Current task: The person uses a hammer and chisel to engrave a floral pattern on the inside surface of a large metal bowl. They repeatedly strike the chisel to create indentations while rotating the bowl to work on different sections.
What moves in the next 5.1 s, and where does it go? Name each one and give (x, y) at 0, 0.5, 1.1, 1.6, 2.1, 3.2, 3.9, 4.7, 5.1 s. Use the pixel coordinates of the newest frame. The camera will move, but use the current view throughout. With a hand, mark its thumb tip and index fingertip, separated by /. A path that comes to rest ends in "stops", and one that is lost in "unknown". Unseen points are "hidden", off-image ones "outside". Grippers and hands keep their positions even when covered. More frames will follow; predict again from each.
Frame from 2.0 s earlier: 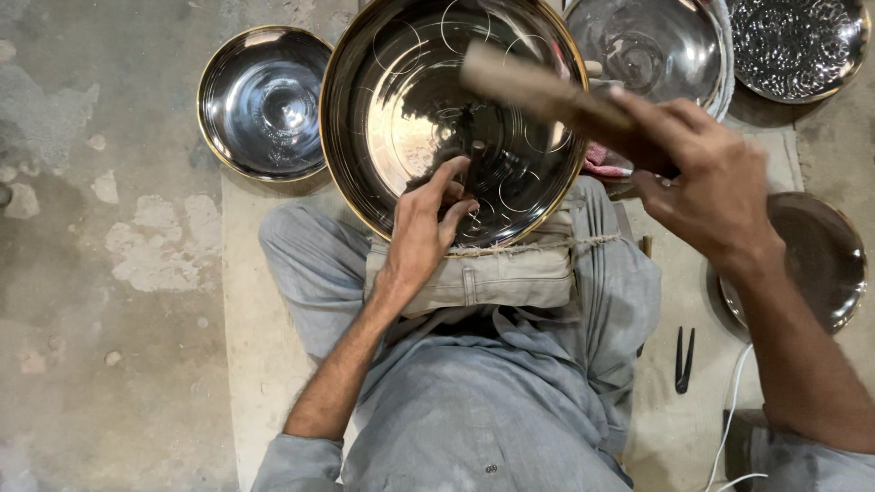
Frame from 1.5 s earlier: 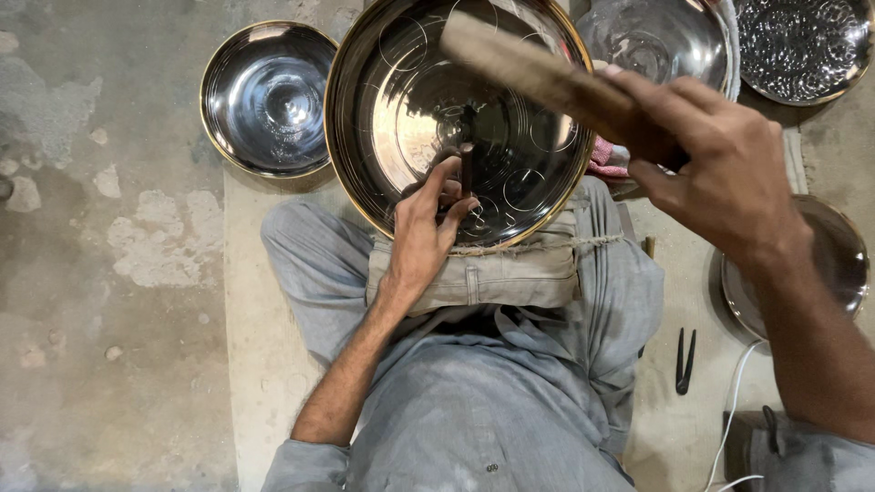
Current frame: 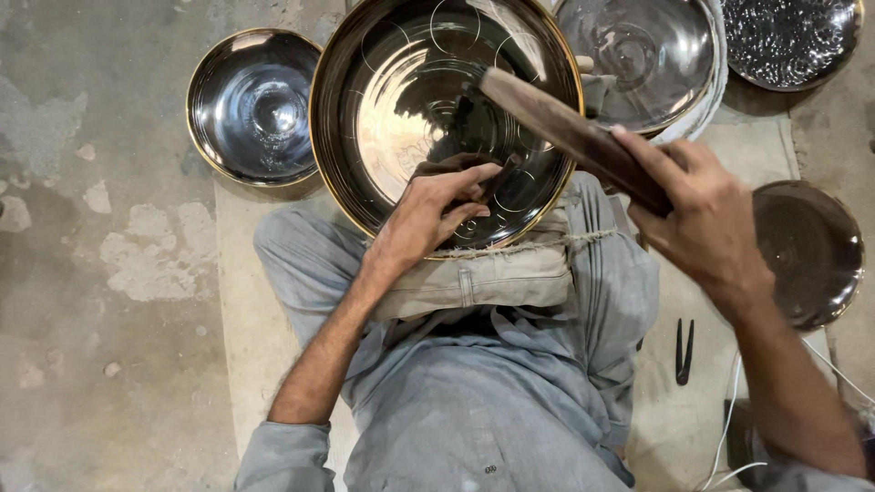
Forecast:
long wooden mallet stick: (595, 146) (641, 175) (603, 214) (599, 243) (617, 229) (640, 257) (613, 201) (625, 110) (583, 94)
small dark metal chisel: (498, 179) (504, 185) (504, 199) (515, 221) (519, 208) (524, 209) (471, 167) (451, 172) (459, 167)
left hand: (485, 212)/(495, 162) (487, 217)/(505, 169) (490, 223)/(518, 181) (483, 230)/(523, 204) (493, 225)/(530, 199) (491, 218)/(524, 191) (475, 192)/(478, 151) (474, 192)/(447, 156) (479, 195)/(456, 155)
right hand: (631, 202)/(624, 131) (633, 221)/(655, 158) (626, 238)/(628, 207) (610, 260)/(620, 235) (600, 274)/(627, 227) (603, 271)/(622, 250) (636, 239)/(642, 192) (606, 134)/(564, 93) (612, 142)/(586, 65)

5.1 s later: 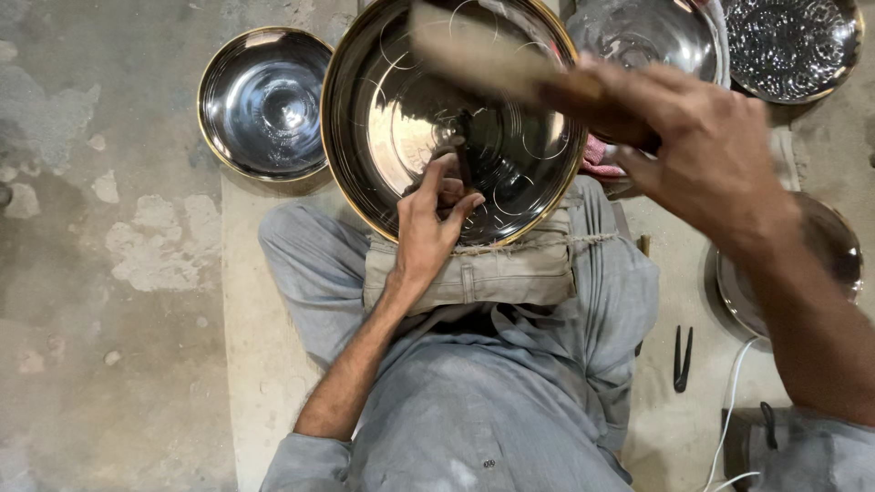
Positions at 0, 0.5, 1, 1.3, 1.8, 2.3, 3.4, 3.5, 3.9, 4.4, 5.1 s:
long wooden mallet stick: (588, 100) (604, 125) (624, 190) (615, 220) (607, 243) (595, 150) (589, 158) (584, 182) (596, 163) (585, 204) (587, 196)
small dark metal chisel: (463, 169) (483, 172) (503, 187) (513, 197) (510, 195) (439, 172) (470, 181) (471, 184) (477, 182) (486, 192) (477, 190)
left hand: (482, 197)/(461, 157) (483, 202)/(479, 156) (493, 213)/(508, 169) (495, 223)/(522, 180) (487, 211)/(523, 183) (447, 204)/(430, 146) (467, 216)/(467, 163) (465, 216)/(469, 165) (469, 217)/(474, 167) (472, 222)/(489, 174) (468, 219)/(478, 171)
right hand: (615, 147)/(591, 72) (622, 178)/(609, 109) (628, 227)/(627, 178) (632, 249)/(641, 203) (619, 274)/(630, 225) (563, 186)/(588, 163) (600, 210)/(606, 137) (612, 225)/(591, 162) (606, 220)/(607, 145) (613, 250)/(601, 186) (614, 236)/(601, 178)

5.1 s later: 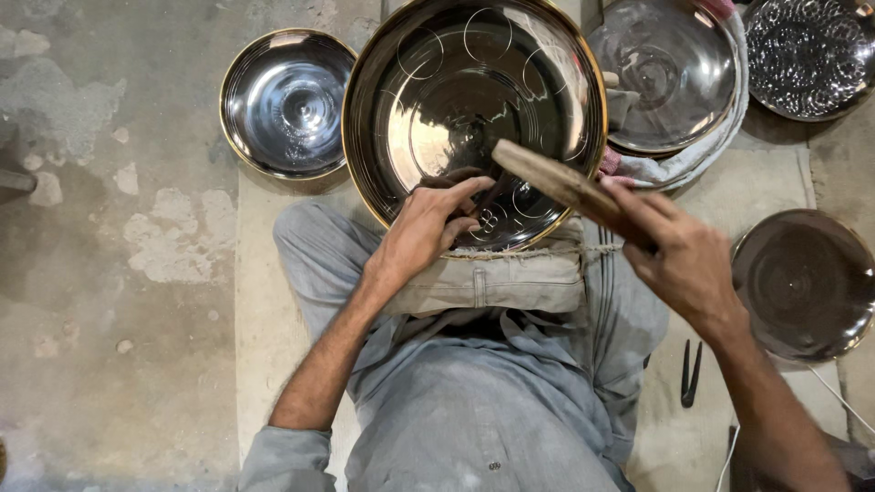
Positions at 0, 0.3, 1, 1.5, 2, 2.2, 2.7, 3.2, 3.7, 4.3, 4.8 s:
long wooden mallet stick: (599, 205) (607, 179) (613, 141) (609, 136) (594, 116) (593, 120) (580, 114) (577, 111) (584, 126) (594, 204) (606, 242)
small dark metal chisel: (489, 195) (476, 186) (453, 187) (457, 183) (459, 185) (457, 182) (455, 184) (455, 181) (466, 184) (486, 200) (492, 199)
left hand: (479, 224)/(491, 177) (472, 220)/(473, 171) (465, 218)/(448, 171) (471, 213)/(452, 169) (468, 213)/(455, 169) (463, 210)/(451, 168) (468, 214)/(447, 171) (466, 213)/(447, 168) (470, 214)/(461, 168) (480, 228)/(490, 179) (478, 223)/(505, 186)
right hand: (625, 247)/(613, 188) (626, 210)/(609, 158) (610, 176)/(572, 129) (597, 171)/(574, 113) (622, 156)/(593, 101) (596, 150)/(574, 87) (601, 149)/(573, 82) (599, 149)/(572, 77) (600, 176)/(592, 103) (623, 241)/(612, 185) (615, 285)/(630, 228)

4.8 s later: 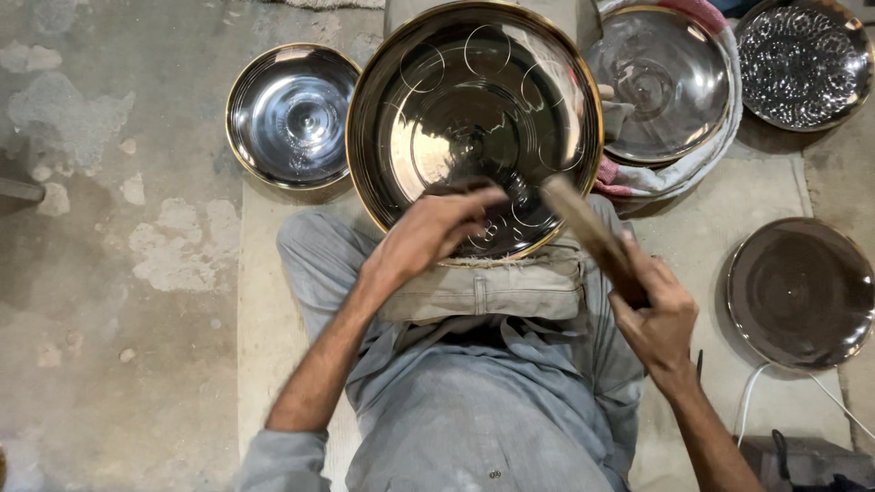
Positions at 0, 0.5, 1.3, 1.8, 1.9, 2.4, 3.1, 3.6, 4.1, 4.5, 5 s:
long wooden mallet stick: (606, 250) (598, 146) (691, 168) (610, 209) (608, 217) (609, 205) (618, 168) (600, 150) (603, 207) (706, 234) (645, 209)
small dark metal chisel: (492, 208) (414, 174) (488, 189) (512, 205) (513, 204) (503, 196) (460, 187) (460, 187) (496, 199) (496, 183) (520, 203)
left hand: (478, 232)/(505, 195) (431, 205)/(412, 163) (486, 220)/(486, 175) (493, 230)/(519, 187) (494, 231)/(520, 188) (489, 222)/(503, 182) (473, 213)/(457, 174) (477, 213)/(456, 176) (487, 223)/(501, 180) (486, 214)/(495, 166) (492, 224)/(527, 191)
right hand: (615, 294)/(629, 237) (570, 205)/(596, 177) (574, 241)/(592, 218) (621, 247)/(639, 195) (624, 252)/(634, 202) (627, 235)/(629, 189) (613, 200)/(580, 143) (598, 183)/(573, 111) (629, 243)/(614, 190) (596, 253)/(631, 231) (615, 251)/(647, 212)

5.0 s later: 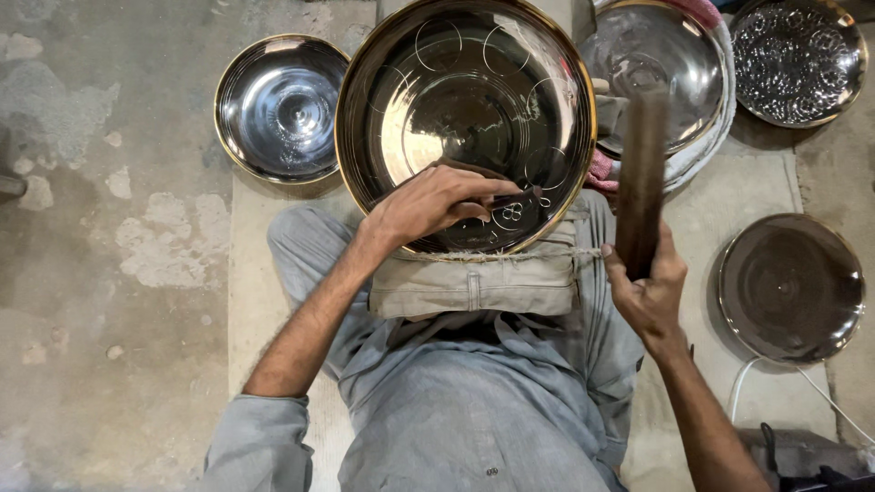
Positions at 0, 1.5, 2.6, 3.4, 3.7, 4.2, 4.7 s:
long wooden mallet stick: (638, 205) (594, 223) (595, 116) (560, 108) (550, 107) (610, 126) (573, 108)
small dark metal chisel: (514, 198) (502, 200) (455, 170) (437, 175) (440, 176) (435, 179) (434, 181)
left hand: (486, 220)/(521, 187) (486, 217)/(512, 185) (458, 193)/(450, 152) (459, 198)/(437, 165) (461, 199)/(438, 162) (458, 195)/(430, 169) (460, 196)/(433, 177)
right hand: (608, 247)/(640, 207) (607, 256)/(620, 208) (597, 130)/(573, 86) (567, 124)/(523, 75) (578, 138)/(543, 71) (606, 137)/(563, 98) (558, 114)/(506, 92)

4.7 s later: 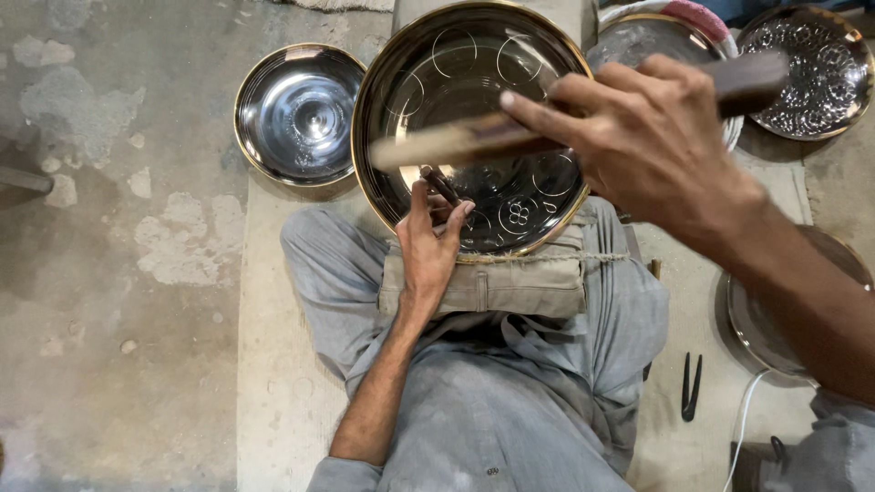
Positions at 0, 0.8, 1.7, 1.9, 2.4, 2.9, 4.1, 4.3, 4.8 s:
long wooden mallet stick: (581, 116) (572, 119) (621, 179) (621, 196) (613, 225) (623, 219) (620, 207) (613, 204) (610, 168)
small dark metal chisel: (443, 187) (452, 182) (491, 185) (499, 193) (513, 203) (485, 185) (503, 199) (494, 196) (461, 195)
left hand: (468, 202)/(442, 183) (474, 202)/(448, 167) (482, 213)/(484, 169) (487, 217)/(500, 171) (491, 227)/(522, 185) (479, 219)/(485, 168) (482, 227)/(502, 185) (482, 226)/(499, 183) (463, 218)/(455, 177)
right hand: (566, 122)/(516, 100) (575, 138)/(546, 91) (639, 199)/(610, 155) (640, 229)/(617, 174) (632, 254)/(624, 202) (629, 259)/(639, 194) (632, 242)/(642, 186) (631, 235)/(625, 186) (605, 198)/(576, 150)

